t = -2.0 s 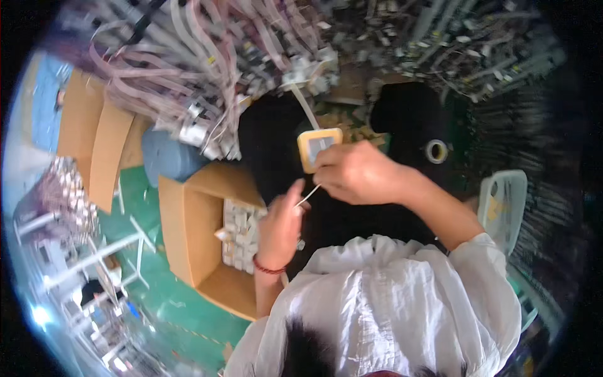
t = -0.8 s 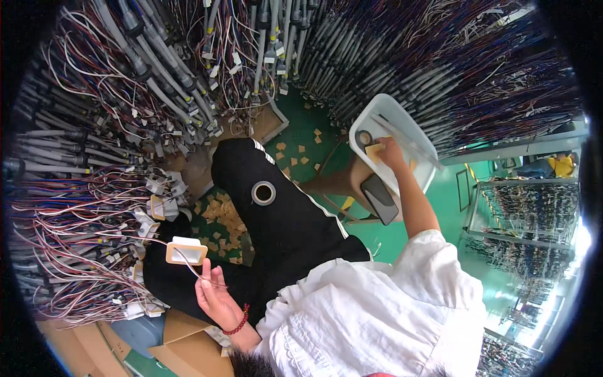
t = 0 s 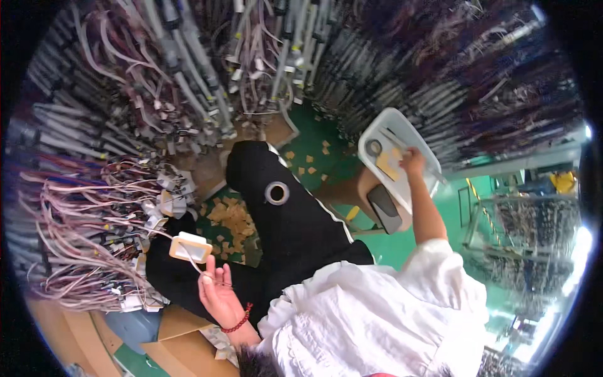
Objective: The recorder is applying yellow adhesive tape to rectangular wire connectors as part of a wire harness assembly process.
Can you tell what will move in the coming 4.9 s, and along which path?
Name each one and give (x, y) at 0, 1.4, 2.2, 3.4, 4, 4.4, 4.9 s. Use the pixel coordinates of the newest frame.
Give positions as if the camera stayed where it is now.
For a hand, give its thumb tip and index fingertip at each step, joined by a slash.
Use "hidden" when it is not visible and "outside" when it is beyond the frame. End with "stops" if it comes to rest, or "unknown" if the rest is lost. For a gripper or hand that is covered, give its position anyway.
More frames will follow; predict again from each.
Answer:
white rectangular connector housing with yellow rim: (190, 248) (194, 250) (189, 253) (190, 251) (191, 253) (195, 254) (193, 265)
red and white wire lead: (162, 234) (166, 239) (166, 237) (165, 238) (166, 241) (166, 245) (159, 260)
grey adhesive foam pad with yellow backing: (403, 156) (221, 264) (217, 268) (211, 268) (213, 271) (217, 274) (218, 274)
left hand: (204, 279)/(209, 272) (222, 281)/(225, 275) (217, 274)/(223, 268) (220, 279)/(222, 274) (223, 280)/(228, 274) (228, 278)/(235, 277) (178, 275)/(167, 256)
right hand: (403, 152)/(403, 151) (228, 259)/(229, 260) (221, 256)/(221, 258) (212, 256)/(214, 258) (217, 264)/(210, 270) (217, 271)/(212, 270) (216, 265)/(215, 274)

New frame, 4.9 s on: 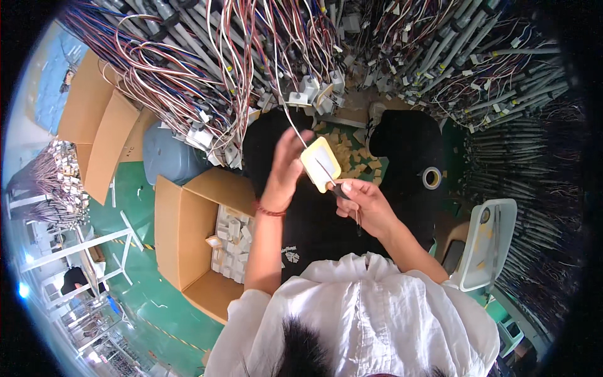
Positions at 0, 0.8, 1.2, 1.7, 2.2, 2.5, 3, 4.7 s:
white rectangular connector housing with yellow rim: (320, 163) (337, 208) (336, 217) (334, 213) (340, 211) (340, 194) (324, 192) (333, 212)
grey tape roll: (431, 178) (431, 178) (431, 178) (431, 178) (431, 178) (431, 178) (431, 178) (372, 225)
red and white wire lead: (296, 130) (341, 158) (362, 154) (362, 155) (339, 147) (325, 148) (305, 144) (340, 161)
grey adhesive foam pad with yellow backing: (339, 190) hidden hidden hidden (334, 185) (328, 178) (314, 181) hidden
left hand: (302, 158)/(299, 134) (335, 213)/(314, 170) (343, 221)/(314, 176) (340, 218)/(318, 170) (335, 207)/(328, 168) (329, 196)/(330, 169) (301, 185)/(319, 168) (343, 226)/(333, 188)
right hand: (347, 183)/(334, 188) (353, 198)/(348, 187) (338, 197)/(337, 193) (345, 205)/(340, 197) (388, 165)/(374, 161) (354, 207)/(366, 197) (341, 216)/(339, 219) (373, 245)/(364, 206)

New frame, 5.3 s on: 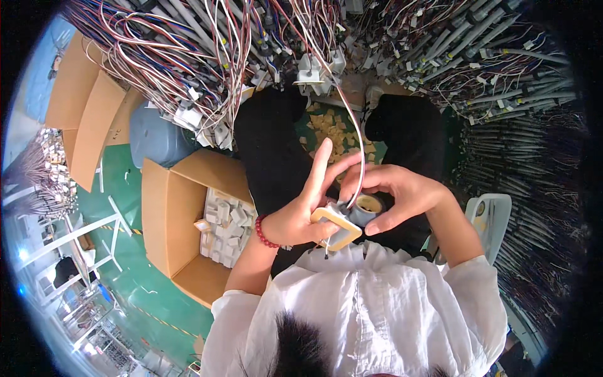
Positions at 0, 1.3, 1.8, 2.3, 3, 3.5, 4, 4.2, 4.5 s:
white rectangular connector housing with yellow rim: (335, 226) (323, 204) (313, 190) (312, 220) (320, 229) (317, 221) (314, 216) (322, 224) (324, 211)
grey tape roll: (366, 208) (373, 215) (323, 164) (344, 195) (342, 199) (331, 186) (320, 177) (352, 191) (365, 183)
red and white wire lead: (362, 156) (368, 153) (350, 142) (358, 153) (355, 160) (346, 155) (338, 145) (355, 150) (364, 136)
left hand: (339, 225)/(321, 139) (315, 203)/(311, 199) (310, 196)/(306, 200) (312, 209)/(301, 208) (318, 220)/(310, 219) (315, 207)/(306, 213) (312, 207)/(307, 202) (326, 213)/(327, 194) (317, 205)/(324, 198)
right hand: (370, 236)/(344, 204) (375, 233)/(347, 206) (362, 161)/(343, 189) (353, 216)/(331, 175) (354, 224)/(333, 182) (365, 179)/(348, 174) (381, 164)/(356, 186) (353, 209)/(325, 177) (349, 195)/(344, 192)

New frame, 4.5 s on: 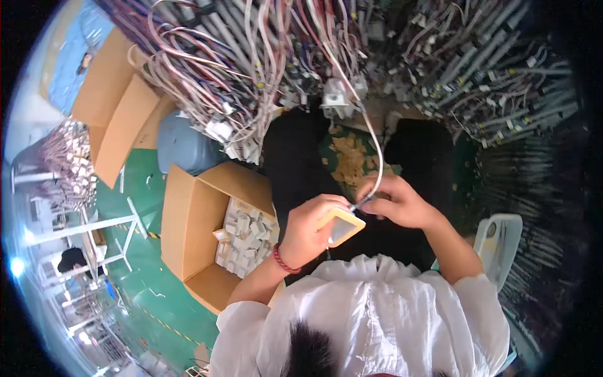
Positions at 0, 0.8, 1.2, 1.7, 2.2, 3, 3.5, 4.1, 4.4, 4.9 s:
white rectangular connector housing with yellow rim: (341, 225) (325, 100) stops
white rectangular connector housing with yellow rim: hidden hidden hidden hidden hidden hidden (245, 211) (305, 198) (318, 205) (320, 209)
grey tape roll: (379, 196) hidden hidden (443, 191) stops
red and white wire lead: hidden (281, 76) (271, 89) (292, 109) (350, 137) (354, 116) (337, 122) (415, 139) (417, 142) (419, 145)
left hand: (335, 216)/(342, 210) (286, 100)/(277, 94) (264, 117)/(262, 113) (291, 158)/(291, 148) (322, 202)/(328, 202) (252, 205)/(240, 207) (244, 216)/(242, 214) (304, 197)/(296, 175) (317, 204)/(309, 186) (316, 205)/(307, 192)
right hand: (364, 208)/(361, 205) (434, 189)/(431, 184) (431, 196)/(430, 184) (326, 100)/(320, 77) (371, 80)/(346, 88) (329, 186)/(328, 179) (314, 191)/(313, 183) (354, 198)/(360, 187) (359, 201)/(363, 190) (353, 206)/(355, 197)

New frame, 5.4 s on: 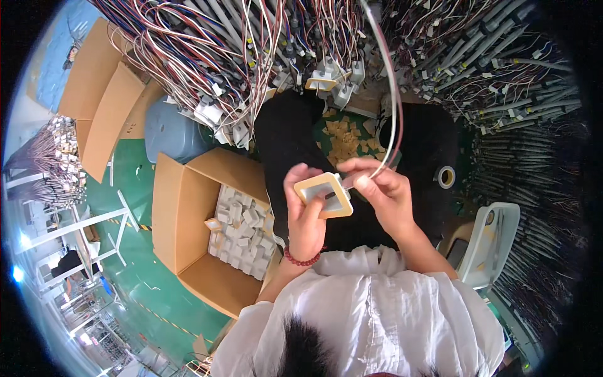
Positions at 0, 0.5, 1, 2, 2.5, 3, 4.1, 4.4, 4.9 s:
white rectangular connector housing with yellow rim: (324, 195) (327, 187) (358, 161) (366, 123) (361, 121) (353, 120) (315, 123) (320, 123) (327, 121)
red and white wire lead: (397, 127) (380, 127) (361, 114) (358, 149) (361, 147) (355, 150) (313, 87) (316, 87) (323, 86)
left hand: (320, 193)/(302, 167) (334, 190)/(331, 186) (332, 191)/(336, 190) (334, 189)/(345, 195) (290, 168)/(346, 159) (296, 177)/(344, 156) (290, 215)/(305, 180) (294, 217)/(310, 183) (304, 213)/(311, 180)
right hand: (357, 181)/(349, 179) (355, 174)/(345, 177) (349, 180)/(354, 137) (344, 182)/(336, 174) (349, 176)/(345, 177) (340, 179)/(339, 174) (326, 172)/(315, 166) (331, 176)/(326, 171) (336, 176)/(332, 169)

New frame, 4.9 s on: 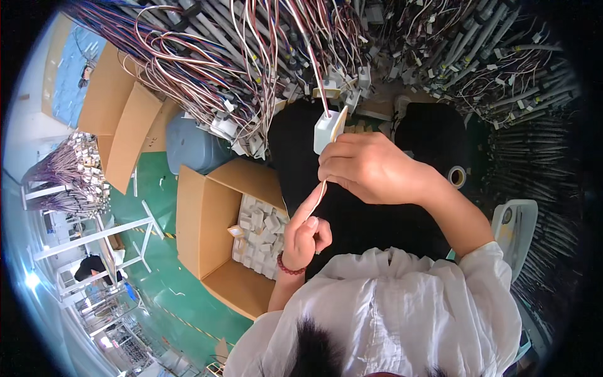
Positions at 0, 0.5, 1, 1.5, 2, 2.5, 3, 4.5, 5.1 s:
white rectangular connector housing with yellow rim: (330, 131) (339, 127) (332, 121) (327, 103) (321, 103) (324, 110) (348, 110) (346, 119) (350, 120)
red and white wire lead: (323, 98) (316, 91) (319, 82) (316, 97) (309, 104) (312, 113) hidden (344, 131) (349, 134)
grey adhesive foam pad with yellow backing: hidden hidden hidden hidden hidden (494, 232) (458, 177) (354, 173) (367, 158)
left hand: (312, 219)/(320, 187) (314, 175)/(314, 170) (317, 162)/(325, 167) (308, 147)/(326, 128) (302, 146)/(317, 128) (304, 154)/(319, 147) (340, 156)/(349, 148) (341, 168)/(350, 160) (347, 173)/(354, 168)
right hand: (340, 183)/(335, 177) (339, 182)/(347, 177) (452, 183)/(451, 171) (499, 230)/(505, 228) (502, 239)/(506, 238) (500, 234)/(501, 233) (467, 185)/(470, 174) (359, 187)/(364, 181) (372, 169)/(377, 169)

